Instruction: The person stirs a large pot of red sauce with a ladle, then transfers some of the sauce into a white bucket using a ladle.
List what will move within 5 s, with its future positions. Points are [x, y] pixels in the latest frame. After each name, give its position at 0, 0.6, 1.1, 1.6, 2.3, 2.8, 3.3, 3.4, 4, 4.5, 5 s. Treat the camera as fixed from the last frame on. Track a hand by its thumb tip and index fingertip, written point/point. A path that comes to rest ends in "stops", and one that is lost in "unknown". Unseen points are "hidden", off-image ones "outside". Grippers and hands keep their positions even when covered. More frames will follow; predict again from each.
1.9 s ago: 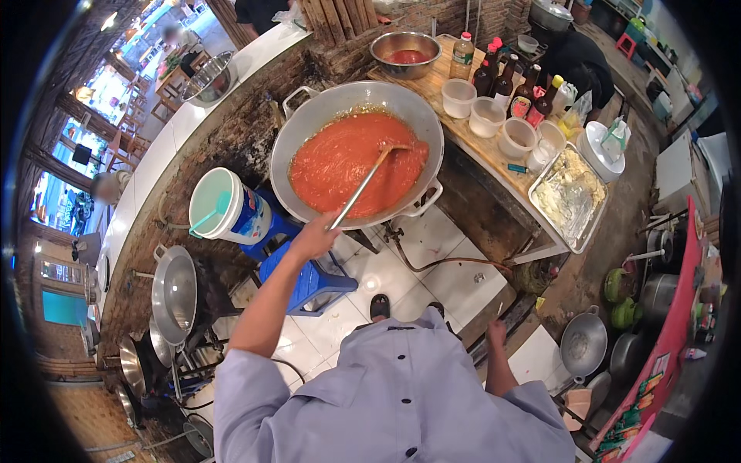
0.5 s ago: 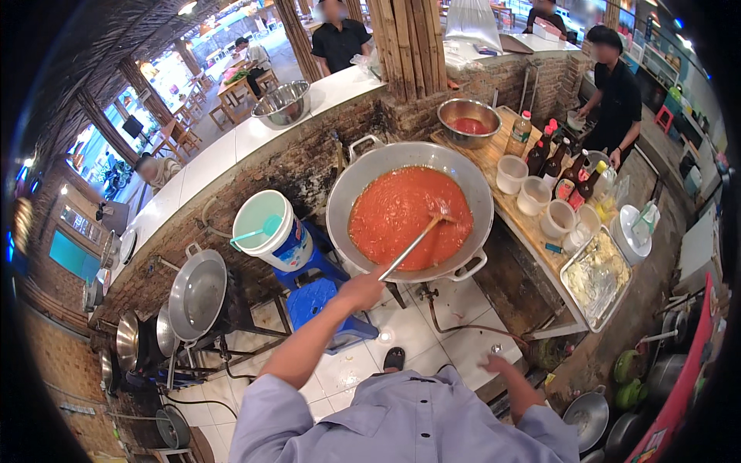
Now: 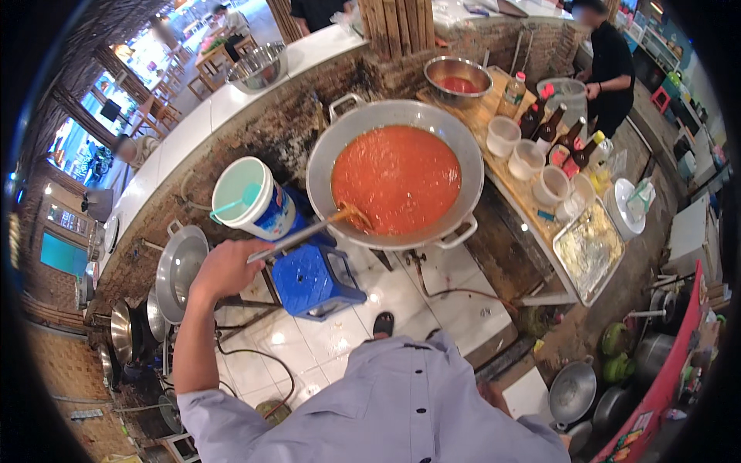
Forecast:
long-handled metal ladle: [310, 231] [359, 184] [288, 213] [358, 186] [341, 229] [351, 201] [389, 192] [383, 203] [345, 222] [381, 176] [405, 199]
left hand: [261, 268]/[270, 248] [338, 221]/[334, 210] [238, 245]/[248, 224] [334, 225]/[330, 211] [294, 270]/[295, 252] [322, 234]/[323, 217] [372, 228]/[370, 209] [354, 237]/[357, 218] [303, 250]/[308, 235] [368, 207]/[365, 193] [367, 235]/[371, 220]
right hand: [481, 383]/[476, 388] [502, 338]/[499, 339] [482, 381]/[478, 384] [498, 344]/[497, 344] [488, 369]/[484, 374] [491, 346]/[491, 347] [486, 371]/[482, 372] [483, 376]/[479, 379] [487, 365]/[483, 367] [485, 378]/[481, 379] [483, 380]/[478, 382]

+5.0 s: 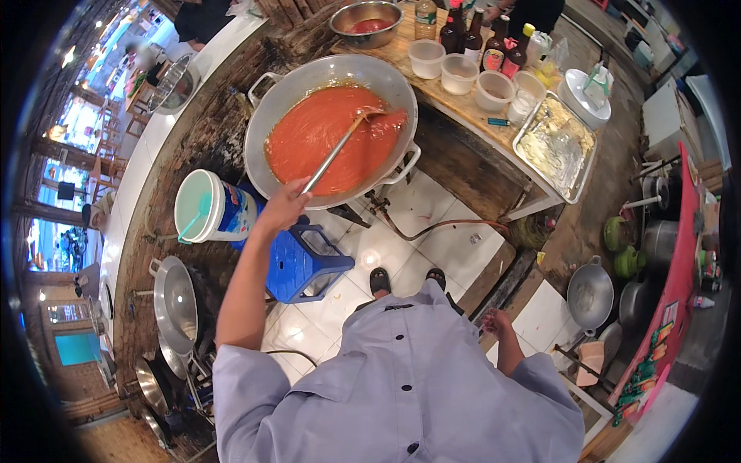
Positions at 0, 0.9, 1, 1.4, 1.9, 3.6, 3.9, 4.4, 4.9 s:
long-handled metal ladle: [336, 150] [323, 150] [324, 141] [314, 159] [235, 208] [287, 167] [331, 139] [247, 196] [270, 172]
left hand: [309, 199]/[310, 183] [308, 180]/[306, 165] [316, 171]/[311, 159] [294, 200]/[295, 183] [192, 251]/[198, 232] [274, 202]/[270, 190] [327, 180]/[320, 170] [208, 236]/[211, 218] [247, 208]/[245, 197]
right hand: [492, 308]/[488, 312] [496, 293]/[493, 295] [497, 297]/[494, 300] [493, 315]/[489, 317] [495, 293]/[494, 297] [476, 382]/[495, 324] [490, 268]/[498, 267] [489, 334]/[488, 332] [499, 296]/[499, 301]

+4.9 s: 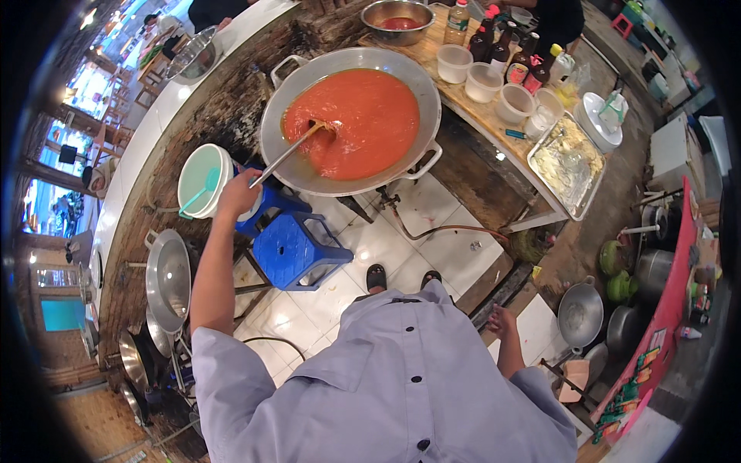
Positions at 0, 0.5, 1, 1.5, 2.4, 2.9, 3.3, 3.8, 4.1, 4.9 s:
long-handled metal ladle: [287, 153] [328, 131] [251, 173] [302, 140] [309, 173] [321, 184] [280, 137] [325, 164] [312, 188] [356, 130]
left hand: [259, 187]/[258, 175] [300, 173]/[300, 165] [197, 205]/[200, 191] [281, 176]/[276, 164] [298, 229]/[292, 223] [319, 226]/[314, 220] [280, 195]/[276, 190] [297, 233]/[295, 227] [275, 258]/[272, 234] [361, 170]/[351, 157]
right hand: [497, 303]/[496, 307] [564, 289]/[532, 259] [515, 265]/[528, 258] [483, 300]/[484, 302] [487, 308]/[484, 312] [489, 309]/[486, 312] [488, 311]/[485, 313] [476, 331]/[473, 333] [488, 283]/[486, 287] [520, 284]/[518, 287]

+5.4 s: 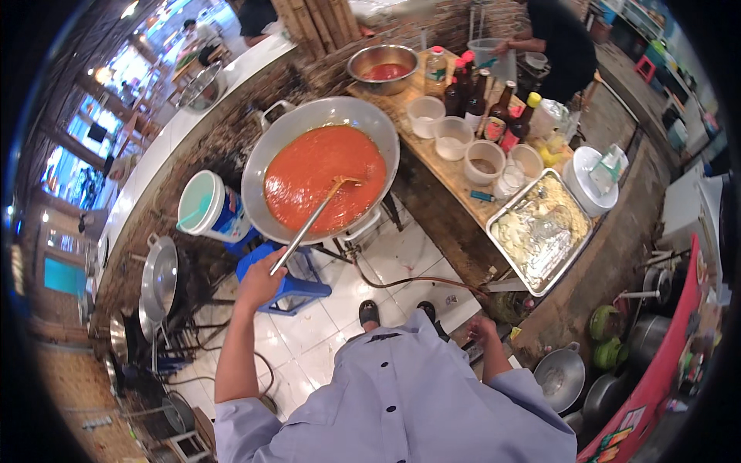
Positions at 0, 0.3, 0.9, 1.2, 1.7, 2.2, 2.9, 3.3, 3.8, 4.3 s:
long-handled metal ladle: [311, 221] [270, 259] [304, 187] [330, 169] [295, 227] [284, 219] [264, 235] [273, 229] [296, 239] [289, 243]
left hand: [282, 272]/[281, 251] [242, 307]/[241, 287] [298, 222]/[294, 207] [330, 209]/[326, 199] [261, 274]/[266, 255] [269, 258]/[268, 243] [276, 270]/[273, 271] [278, 291]/[276, 288] [306, 288]/[302, 285] [303, 279]/[300, 277]
right hand: [476, 317]/[474, 320] [473, 321]/[472, 324] [468, 319]/[468, 322] [470, 323]/[469, 325] [467, 319]/[466, 322] [466, 317]/[466, 319] [478, 338]/[475, 341] [472, 315]/[470, 317] [473, 332]/[472, 336] [480, 314]/[477, 317]

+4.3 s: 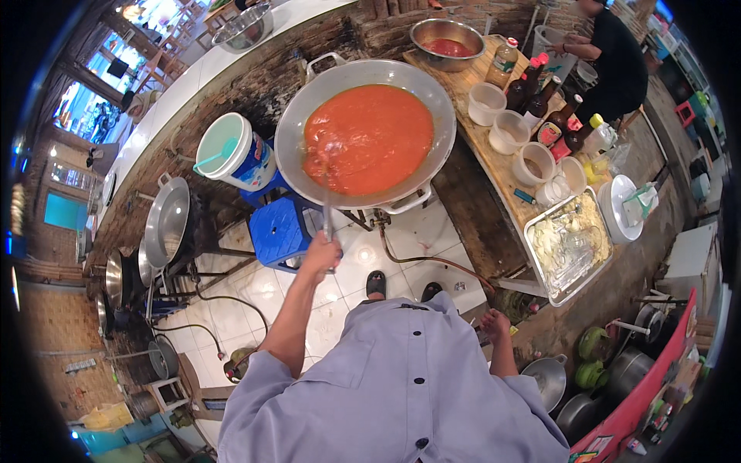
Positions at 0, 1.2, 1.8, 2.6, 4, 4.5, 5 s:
long-handled metal ladle: [328, 203] [299, 198] [297, 167] [315, 183] [319, 174] [317, 200] [309, 141]
left hand: [335, 243]/[333, 241] [308, 255]/[304, 251] [300, 219]/[300, 214] [317, 228]/[314, 223] [324, 212]/[321, 207] [288, 248]/[288, 224] [287, 187]/[288, 182]
right hand: [492, 311]/[489, 313] [479, 317]/[476, 319] [481, 312]/[478, 313] [482, 308]/[479, 310] [486, 311]/[483, 311] [482, 318]/[478, 320] [492, 316]/[488, 317]

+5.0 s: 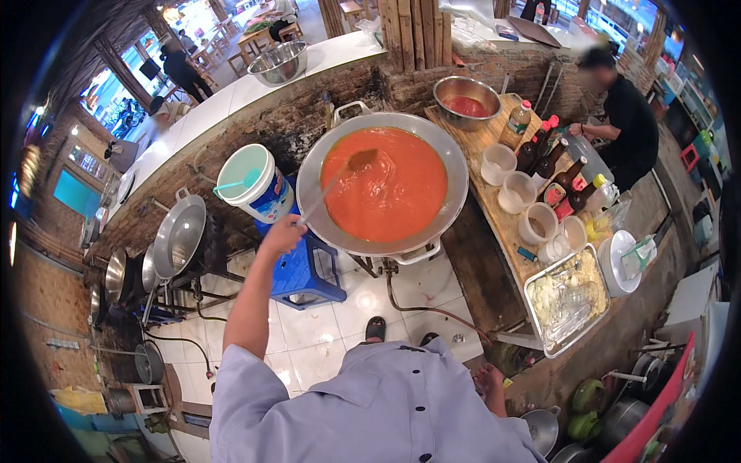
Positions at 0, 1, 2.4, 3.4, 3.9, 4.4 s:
long-handled metal ladle: [328, 189] [324, 218] [336, 208] [343, 246] [398, 185] [388, 187]
left hand: [303, 230]/[304, 225] [316, 254]/[313, 251] [312, 235]/[316, 224] [293, 285]/[301, 264] [371, 212]/[373, 201] [364, 220]/[365, 205]
right hand: [488, 366]/[484, 367] [482, 368]/[478, 369] [483, 351]/[480, 352] [483, 355]/[479, 357] [479, 372]/[475, 376] [475, 380]/[471, 382]

